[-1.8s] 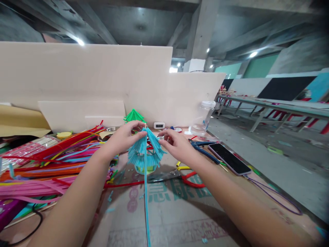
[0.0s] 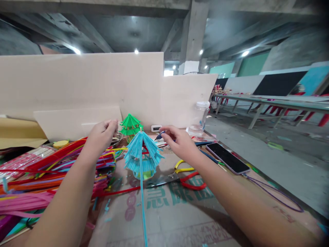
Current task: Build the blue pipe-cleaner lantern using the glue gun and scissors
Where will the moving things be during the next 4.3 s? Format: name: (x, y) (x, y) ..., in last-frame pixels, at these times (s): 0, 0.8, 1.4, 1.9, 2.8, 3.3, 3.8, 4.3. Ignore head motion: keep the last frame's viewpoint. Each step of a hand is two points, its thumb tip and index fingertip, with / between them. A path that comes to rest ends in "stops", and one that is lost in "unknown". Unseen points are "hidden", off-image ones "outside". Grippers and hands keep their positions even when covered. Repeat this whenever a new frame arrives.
blue pipe-cleaner lantern: (142, 155) (142, 155) (142, 155) (142, 157) (139, 157) (141, 148) (154, 138) (146, 141)
left hand: (118, 121)/(116, 133) (132, 126)/(128, 136) (138, 133)/(137, 128) (144, 135)/(140, 135) (128, 137)/(130, 135) (130, 139)/(134, 143) (133, 132)/(138, 134) (132, 129)/(140, 135)
right hand: (163, 135)/(159, 131) (178, 125)/(174, 126) (181, 124)/(176, 125) (162, 138)/(159, 137) (156, 154)/(155, 143) (152, 151)/(151, 155) (162, 138)/(156, 144) (157, 143)/(157, 147)

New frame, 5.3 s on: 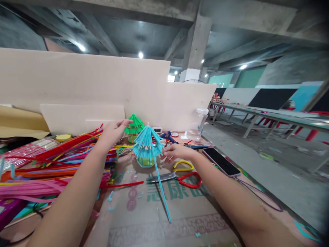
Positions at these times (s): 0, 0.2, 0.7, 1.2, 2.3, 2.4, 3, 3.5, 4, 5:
blue pipe-cleaner lantern: (148, 146) (148, 146) (148, 146) (148, 147) (146, 146) (146, 146) (147, 147) (141, 150) (139, 152) (143, 151)
left hand: (130, 121)/(132, 123) (128, 119)/(127, 125) (116, 123)/(121, 124) (144, 131)/(145, 128) (133, 142)/(135, 137) (135, 146)/(138, 140) (147, 131)/(147, 126) (143, 129)/(144, 128) (141, 127)/(140, 128) (144, 128)/(144, 128)
right hand: (163, 155)/(162, 158) (166, 151)/(165, 155) (170, 148)/(168, 148) (173, 143)/(169, 145) (156, 158)/(156, 159) (154, 158)/(156, 161) (164, 157)/(163, 159) (165, 151)/(167, 154) (165, 151)/(166, 154) (163, 152)/(165, 156)

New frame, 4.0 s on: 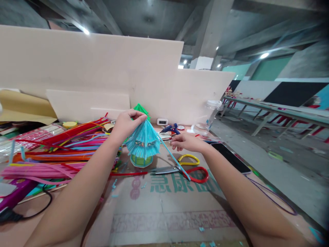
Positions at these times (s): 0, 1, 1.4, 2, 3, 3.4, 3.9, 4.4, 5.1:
blue pipe-cleaner lantern: (143, 143) (148, 143) (149, 145) (151, 147) (153, 146) (157, 145) (156, 141) (151, 141) (148, 141)
left hand: (147, 116)/(145, 118) (150, 118)/(150, 119) (151, 117)/(149, 119) (156, 121)/(153, 123) (138, 139)/(141, 134) (147, 140)/(152, 137) (135, 116)/(137, 115) (150, 121)/(151, 120) (150, 120)/(149, 119)
right hand: (171, 144)/(172, 147) (169, 145)/(170, 149) (169, 131)/(167, 133) (164, 138)/(156, 128) (168, 134)/(165, 137) (169, 138)/(169, 141) (168, 139)/(169, 141) (165, 142)/(163, 139) (163, 142)/(161, 139)

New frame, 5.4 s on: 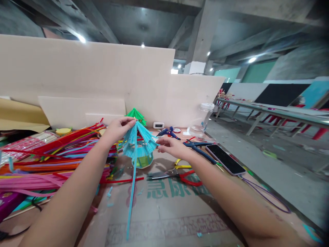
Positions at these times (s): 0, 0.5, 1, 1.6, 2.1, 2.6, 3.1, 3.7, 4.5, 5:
blue pipe-cleaner lantern: (139, 145) (143, 147) (143, 147) (143, 147) (143, 147) (146, 147) (148, 148) stops
left hand: (138, 122)/(138, 122) (148, 132)/(146, 124) (147, 128)/(147, 127) (143, 122)/(144, 125) (145, 126)/(145, 126) (149, 127)/(148, 127) (152, 130)/(152, 130) stops
right hand: (158, 148)/(156, 144) (158, 148)/(156, 146) (158, 148)/(155, 146) (161, 146)/(158, 144) (177, 146)/(175, 143) (180, 135)/(178, 135) (162, 140)/(160, 134) stops

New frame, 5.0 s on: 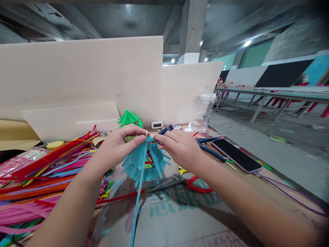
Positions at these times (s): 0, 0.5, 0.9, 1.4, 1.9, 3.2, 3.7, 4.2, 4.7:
blue pipe-cleaner lantern: (145, 160) (139, 156) (141, 161) (141, 161) (141, 161) (134, 159) (132, 161) stops
scissors with red and yellow handles: (184, 180) (184, 180) (184, 180) (184, 180) (184, 180) (184, 180) (192, 178) (201, 176) (197, 168)
small pink craft knife: (157, 142) (156, 139) (150, 146) (150, 144) (160, 138) (169, 155) (167, 162) stops
left hand: (147, 137)/(148, 136) (135, 128)/(135, 120) (152, 150)/(149, 151) (142, 143)/(144, 146) (96, 122)/(97, 133) (135, 127)/(137, 129) (135, 128)/(137, 130) (133, 128)/(136, 129) (136, 129)/(139, 130)
right hand: (158, 146)/(154, 138) (158, 145)/(155, 133) (158, 151)/(150, 137) (158, 148)/(152, 134) (163, 141)/(159, 128) (171, 152)/(164, 145) unknown

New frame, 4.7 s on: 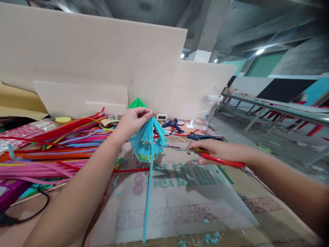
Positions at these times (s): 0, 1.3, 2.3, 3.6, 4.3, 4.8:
scissors with red and yellow handles: (200, 154) (185, 145) (190, 157) (200, 153) stops
left hand: (155, 114)/(154, 116) (154, 113)/(154, 116) (152, 112)/(150, 114) (154, 108)/(152, 111) (147, 103)/(145, 110) (152, 113)/(150, 113)
right hand: (198, 163)/(186, 153) (181, 155)/(177, 151) (185, 154)/(179, 152) (168, 146)/(165, 153) (157, 134)/(153, 143) (168, 139)/(168, 149)

